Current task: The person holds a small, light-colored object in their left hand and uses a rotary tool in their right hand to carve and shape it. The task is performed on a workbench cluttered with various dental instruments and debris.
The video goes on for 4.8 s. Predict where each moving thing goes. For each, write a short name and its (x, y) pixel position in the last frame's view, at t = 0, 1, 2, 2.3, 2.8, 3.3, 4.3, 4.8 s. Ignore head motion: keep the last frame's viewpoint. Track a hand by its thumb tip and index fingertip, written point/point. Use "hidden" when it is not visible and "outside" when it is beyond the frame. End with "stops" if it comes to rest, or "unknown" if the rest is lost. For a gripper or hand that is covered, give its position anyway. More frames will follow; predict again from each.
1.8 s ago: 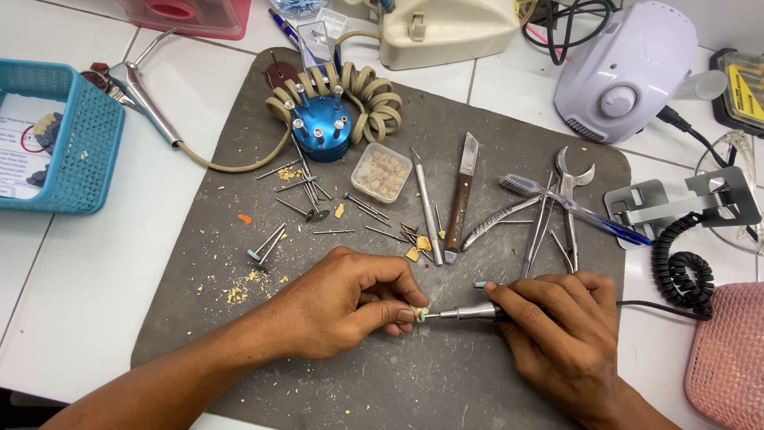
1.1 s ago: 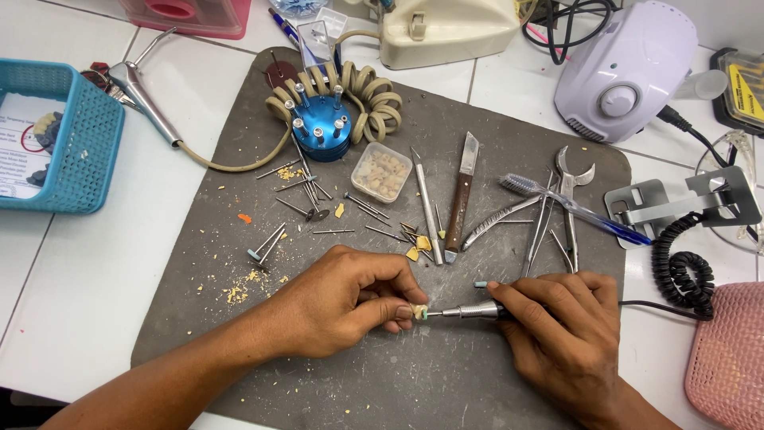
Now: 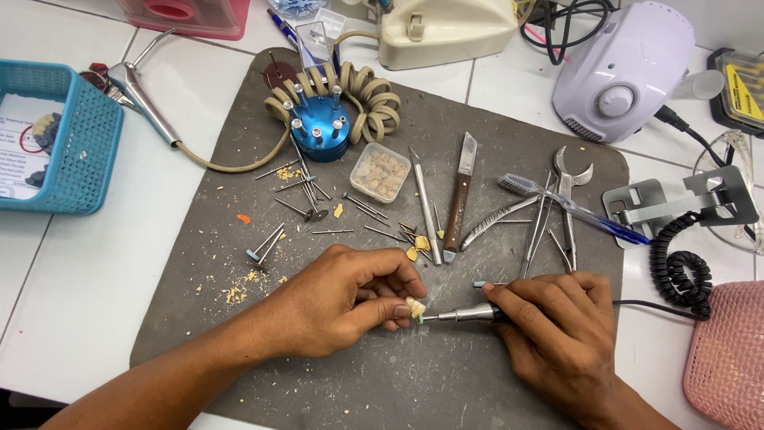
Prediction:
left hand: (410, 308)/(418, 305) (411, 310)/(419, 304) (416, 312)/(405, 313) stops

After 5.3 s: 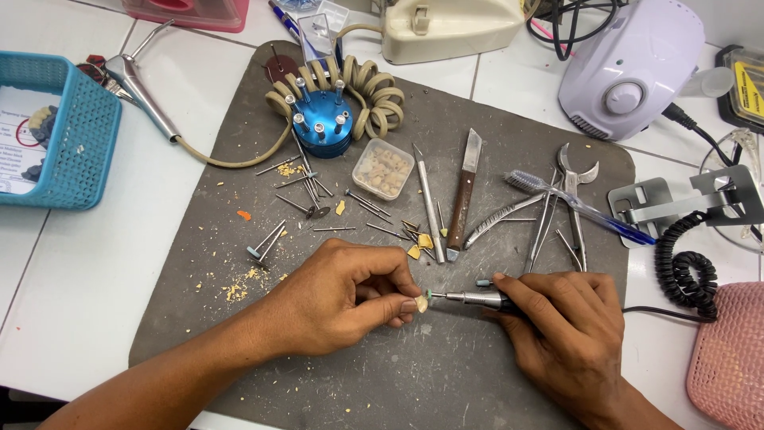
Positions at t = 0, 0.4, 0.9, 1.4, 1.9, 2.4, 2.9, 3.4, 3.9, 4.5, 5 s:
left hand: (415, 305)/(408, 309) (416, 306)/(406, 307) (417, 306)/(407, 307) (414, 306)/(407, 307) (415, 305)/(407, 306) (417, 309)/(418, 306) (416, 308)/(416, 301) (414, 305)/(424, 299) (416, 307)/(418, 302) stops

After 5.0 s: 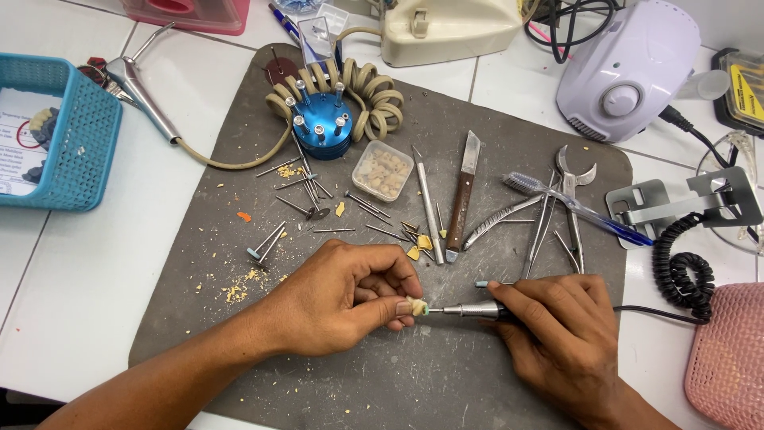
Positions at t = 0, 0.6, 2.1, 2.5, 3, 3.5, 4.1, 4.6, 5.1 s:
left hand: (414, 308)/(415, 303) (414, 306)/(416, 301) (417, 304)/(409, 300) (417, 307)/(408, 301) (417, 302)/(414, 292) (417, 306)/(424, 299) (418, 320)/(430, 300) stops

